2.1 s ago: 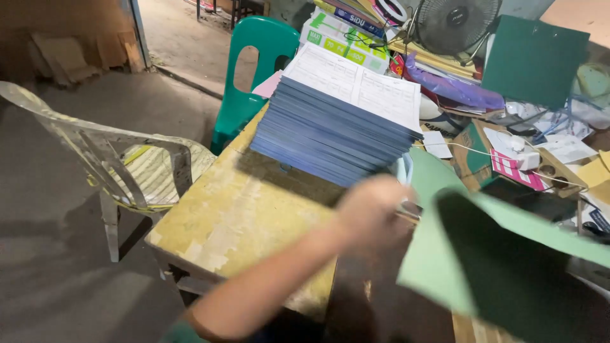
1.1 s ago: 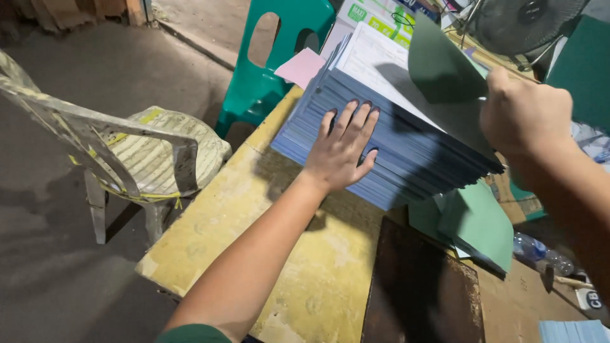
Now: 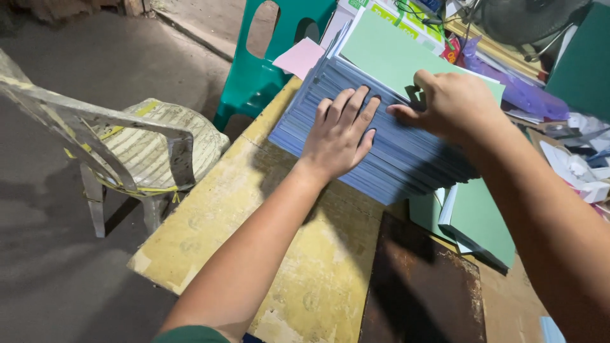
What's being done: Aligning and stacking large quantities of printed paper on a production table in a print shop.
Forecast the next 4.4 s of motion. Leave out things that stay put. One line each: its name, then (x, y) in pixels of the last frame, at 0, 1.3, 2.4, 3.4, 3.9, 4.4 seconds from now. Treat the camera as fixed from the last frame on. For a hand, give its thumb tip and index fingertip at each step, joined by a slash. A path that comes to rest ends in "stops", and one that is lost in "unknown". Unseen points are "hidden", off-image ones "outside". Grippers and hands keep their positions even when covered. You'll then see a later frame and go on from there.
bundle of printed sheets with green covers: (405, 84) (412, 70) (415, 67) stops
right hand: (392, 113)/(431, 98) (414, 119)/(439, 106) (431, 91)/(457, 105) (433, 88)/(465, 107) (431, 89)/(463, 108) (434, 90)/(452, 110)

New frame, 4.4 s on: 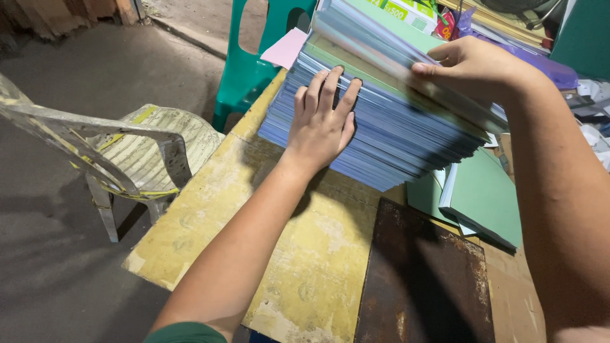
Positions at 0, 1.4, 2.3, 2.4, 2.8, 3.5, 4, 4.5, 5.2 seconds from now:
bundle of printed sheets with green covers: (402, 46) (395, 49) (394, 43) (393, 43) (393, 47) (388, 45) (396, 42) (411, 36) (451, 37)
left hand: (350, 113)/(358, 82) (349, 113)/(350, 79) (355, 109)/(355, 77) (355, 109)/(354, 77) (354, 110)/(353, 78) (355, 109)/(354, 79) (354, 110)/(353, 78) (358, 106)/(355, 75) (322, 50)/(304, 36)
right hand: (412, 69)/(435, 88) (392, 95)/(423, 87) (426, 69)/(400, 67) (410, 92)/(400, 66) (412, 95)/(400, 65) (416, 89)/(395, 64) (405, 99)/(406, 81) (433, 73)/(417, 52) (448, 76)/(439, 46)

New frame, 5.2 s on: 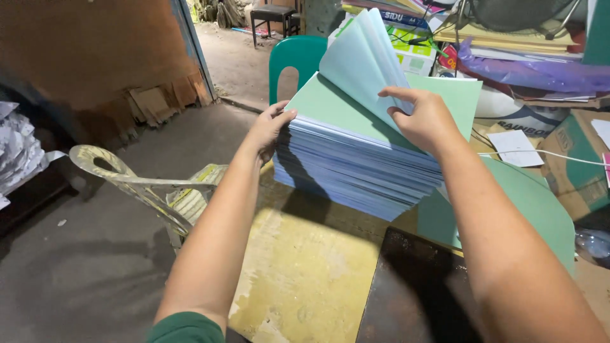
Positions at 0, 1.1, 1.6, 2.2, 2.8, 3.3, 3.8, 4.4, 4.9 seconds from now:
bundle of printed sheets with green covers: (386, 86) (387, 88) (388, 88) (386, 90) (388, 93) (392, 100) (450, 100) outside outside
left hand: (300, 110)/(292, 102) (290, 105)/(290, 91) (296, 108)/(292, 92) (294, 113)/(294, 96) (322, 98)/(294, 69) (318, 99)/(326, 94) (320, 89)/(314, 76) outside/(381, 341) outside
right hand: (393, 115)/(380, 93) (392, 116)/(381, 95) (393, 115)/(382, 96) (392, 118)/(380, 98) (391, 115)/(377, 102) (362, 122)/(380, 103) (511, 92)/(525, 93) (503, 342)/(502, 303) outside

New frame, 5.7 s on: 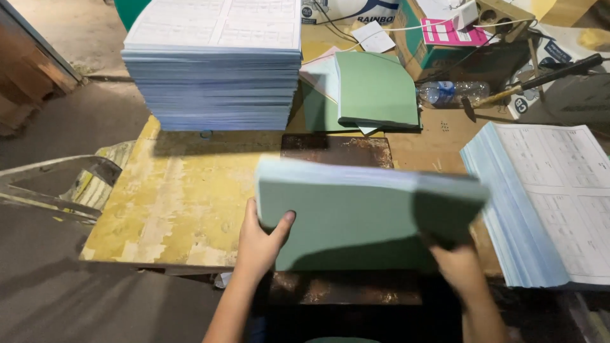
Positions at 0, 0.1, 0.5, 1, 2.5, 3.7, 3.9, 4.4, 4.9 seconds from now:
bundle of printed sheets with green covers: (362, 219) (360, 217) (367, 186) (363, 209) (364, 185) (349, 214) (348, 195) (361, 194) (351, 181)
left hand: (295, 219)/(272, 199) (299, 218)/(282, 194) (283, 212)/(270, 192) (291, 218)/(269, 191) (283, 208)/(286, 193) (278, 217)/(261, 183) (276, 202)/(262, 188) (281, 221)/(273, 197) (291, 210)/(285, 185)
right hand: (422, 240)/(442, 230) (411, 230)/(430, 223) (430, 229)/(443, 225) (428, 232)/(446, 216) (409, 217)/(420, 213) (427, 235)/(439, 203) (406, 209)/(420, 204) (427, 239)/(456, 279) (396, 208)/(406, 194)

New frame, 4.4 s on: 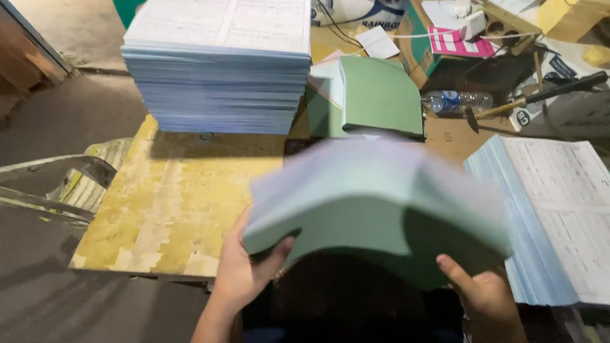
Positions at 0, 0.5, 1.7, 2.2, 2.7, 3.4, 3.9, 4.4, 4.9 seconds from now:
bundle of printed sheets with green covers: (372, 210) (359, 193) (374, 201) (362, 190) (367, 228) (372, 227) (381, 203) (367, 203) (367, 235)
left hand: (291, 238)/(281, 210) (298, 223)/(292, 196) (287, 229)/(282, 203) (294, 218)/(287, 193) (287, 231)/(276, 198) (296, 225)/(281, 200) (296, 227)/(292, 202) (303, 219)/(288, 184) (290, 232)/(279, 203)
right hand: (436, 257)/(467, 300) (403, 222)/(413, 208) (440, 246)/(441, 246) (410, 218)/(424, 241) (444, 243)/(455, 218) (447, 243)/(462, 221) (443, 237)/(446, 241) (420, 224)/(433, 245) (449, 249)/(448, 215)

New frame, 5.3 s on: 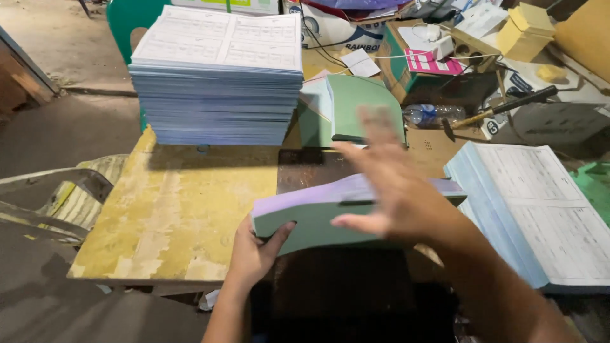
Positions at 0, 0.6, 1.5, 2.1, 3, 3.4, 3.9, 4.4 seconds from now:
bundle of printed sheets with green covers: (348, 212) (376, 192) (383, 175) (377, 180) (386, 161) (387, 181) (391, 157) (372, 167)
left hand: (291, 224)/(280, 207) (326, 219)/(299, 179) (348, 217)/(338, 184) (342, 198)/(314, 174) (343, 191)/(339, 160) (345, 181)/(300, 144) (337, 195)/(329, 159) (335, 188)/(310, 170)
right hand: (343, 224)/(341, 149) (432, 194)/(438, 181) (388, 214)/(399, 205) (404, 194)/(420, 179) (388, 191)/(399, 182) (412, 203)/(425, 184) (394, 202)/(404, 194) (392, 192)/(402, 185)

